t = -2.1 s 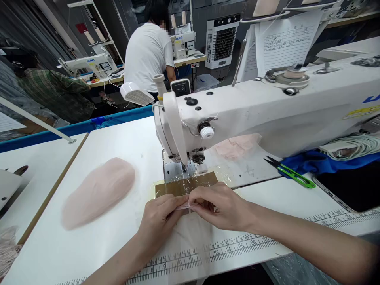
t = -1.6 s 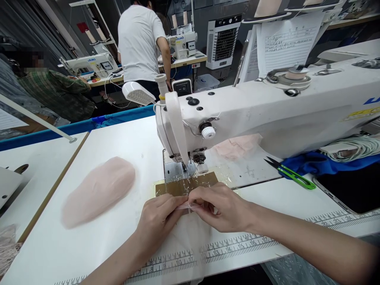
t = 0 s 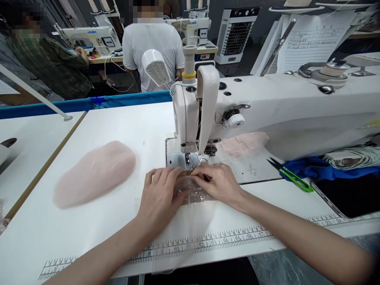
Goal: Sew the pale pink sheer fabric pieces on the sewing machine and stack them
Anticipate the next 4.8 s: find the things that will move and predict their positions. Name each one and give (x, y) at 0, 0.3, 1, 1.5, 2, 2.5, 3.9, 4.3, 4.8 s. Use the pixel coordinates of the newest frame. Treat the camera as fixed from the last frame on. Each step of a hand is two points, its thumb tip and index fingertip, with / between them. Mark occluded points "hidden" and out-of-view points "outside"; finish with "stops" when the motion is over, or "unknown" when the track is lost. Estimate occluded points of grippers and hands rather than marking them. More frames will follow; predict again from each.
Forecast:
pale pink sheer fabric piece: (191, 212) (196, 210) (195, 202) (195, 196) (196, 195) (196, 193) (195, 188) (186, 183) (190, 177)
left hand: (184, 186)/(184, 171) (190, 196)/(198, 188) (189, 186)/(196, 175) (189, 181)/(195, 171) (189, 179)/(194, 170) (189, 180)/(194, 170) (186, 180)/(191, 173) (173, 202)/(180, 208) (179, 184)/(191, 179)
right hand: (194, 175)/(192, 178) (193, 174)/(191, 177) (202, 179)/(189, 171) (205, 173)/(194, 167) (205, 171)/(194, 166) (204, 171)/(194, 166) (207, 176)/(197, 173) (204, 184)/(207, 191) (208, 176)/(202, 181)

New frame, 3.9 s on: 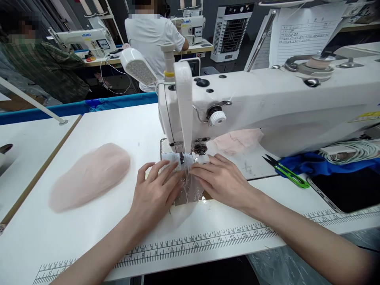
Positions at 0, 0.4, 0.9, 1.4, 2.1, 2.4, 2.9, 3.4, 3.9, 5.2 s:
pale pink sheer fabric piece: (189, 188) (179, 184) (184, 177) (182, 174) (186, 181) (186, 177) (185, 172) (182, 173) (182, 166) (185, 167)
left hand: (179, 180)/(185, 173) (166, 203)/(173, 209) (172, 185)/(185, 179) (181, 181)/(169, 194) (183, 197)/(190, 187) (181, 192)/(190, 180) (179, 177)/(188, 166) (174, 180)/(175, 182) (178, 168)/(184, 174) (179, 177)/(189, 169)
right hand: (200, 175)/(191, 173) (197, 184)/(200, 191) (201, 175)/(195, 181) (198, 172)/(190, 175) (196, 185)/(191, 191) (197, 180)/(191, 185) (196, 168)/(190, 172) (194, 175)/(189, 178) (192, 164)/(188, 167) (196, 170)/(189, 175)

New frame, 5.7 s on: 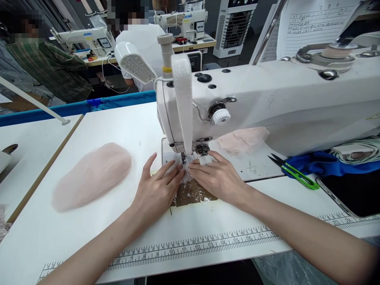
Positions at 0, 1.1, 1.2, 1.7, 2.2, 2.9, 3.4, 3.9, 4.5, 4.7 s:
pale pink sheer fabric piece: (185, 166) (184, 164) (185, 162) (182, 179) (187, 182) stops
left hand: (178, 179)/(188, 172) (178, 172)/(186, 164) (178, 172)/(186, 164) (178, 175)/(177, 171) (181, 176)/(189, 169) (190, 184)/(191, 167) (191, 184)/(190, 167) (190, 207)/(190, 182) (181, 189)/(189, 177) (181, 189)/(189, 177)
right hand: (196, 170)/(189, 172) (198, 165)/(190, 168) (198, 165)/(190, 168) (198, 171)/(185, 172) (198, 173)/(191, 170) (194, 170)/(190, 164) (194, 170)/(190, 164) (197, 177)/(191, 178) (198, 182)/(191, 185) (199, 182)/(192, 186)

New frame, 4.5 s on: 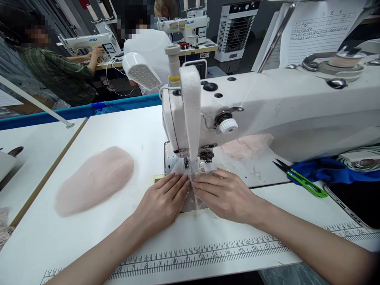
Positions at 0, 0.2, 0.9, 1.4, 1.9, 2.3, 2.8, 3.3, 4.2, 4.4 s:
pale pink sheer fabric piece: (192, 188) (191, 188) (190, 184) (188, 177) (191, 183) (192, 181) (189, 175) (189, 176) (188, 169) (187, 168)
left hand: (184, 195)/(192, 183) (184, 195)/(192, 183) (183, 189)/(191, 178) (182, 180)/(190, 170) (184, 191)/(193, 182) (183, 191)/(192, 182) (180, 187)/(192, 177) (182, 192)/(189, 181) (184, 186)/(186, 174) (184, 182)/(188, 170)
right hand: (201, 189)/(194, 191) (202, 188)/(195, 192) (199, 183)/(193, 184) (197, 178)/(193, 179) (201, 187)/(196, 192) (202, 186)/(195, 191) (199, 182)/(191, 183) (197, 188)/(192, 186) (193, 182)/(191, 176) (193, 178)/(190, 172)

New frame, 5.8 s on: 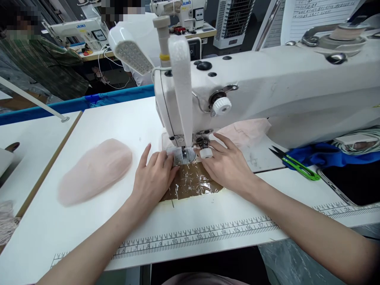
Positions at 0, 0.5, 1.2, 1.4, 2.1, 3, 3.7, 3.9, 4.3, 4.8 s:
pale pink sheer fabric piece: (177, 152) (172, 181) (173, 191) (173, 195) (175, 193) (184, 194) (183, 200) (183, 200) (181, 203) (179, 206)
left hand: (178, 167)/(177, 155) (174, 171)/(172, 164) (168, 170)/(162, 180) (173, 173)/(170, 174) (186, 177)/(185, 178) (186, 181)/(181, 179) (188, 176)/(189, 177) (188, 177)/(189, 178) (187, 178)/(186, 180) (187, 183)/(193, 181)
right hand: (205, 155)/(197, 156) (203, 160)/(197, 162) (190, 173)/(188, 177) (190, 173)/(189, 173) (196, 181)/(193, 188) (191, 178)/(192, 173) (192, 177)/(190, 175) (192, 177)/(190, 176) (191, 180)/(188, 178) (197, 184)/(190, 188)

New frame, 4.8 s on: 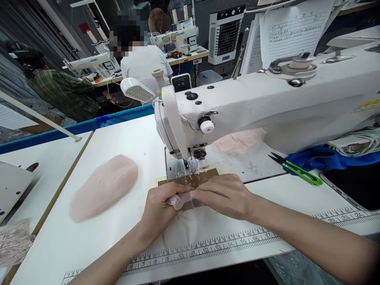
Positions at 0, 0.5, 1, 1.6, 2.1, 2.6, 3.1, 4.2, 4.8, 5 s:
pale pink sheer fabric piece: (183, 217) (185, 215) (191, 199) (190, 193) (190, 192) (191, 191) (191, 188) (185, 174) (189, 181) (189, 180)
left hand: (189, 193)/(194, 191) (190, 191)/(189, 196) (185, 195)/(197, 185) (188, 185)/(192, 174) (187, 181)/(191, 172) (188, 181)/(192, 172) (188, 181)/(192, 170) (184, 179)/(183, 189) (185, 194)/(195, 183) (185, 193)/(194, 184)
right hand: (198, 194)/(192, 199) (193, 186)/(192, 190) (193, 175)/(194, 178) (203, 176)/(195, 176) (201, 175)/(195, 173) (202, 175)/(194, 172) (201, 173)/(196, 172) (197, 169)/(195, 173) (202, 182)/(198, 187) (202, 181)/(198, 186)

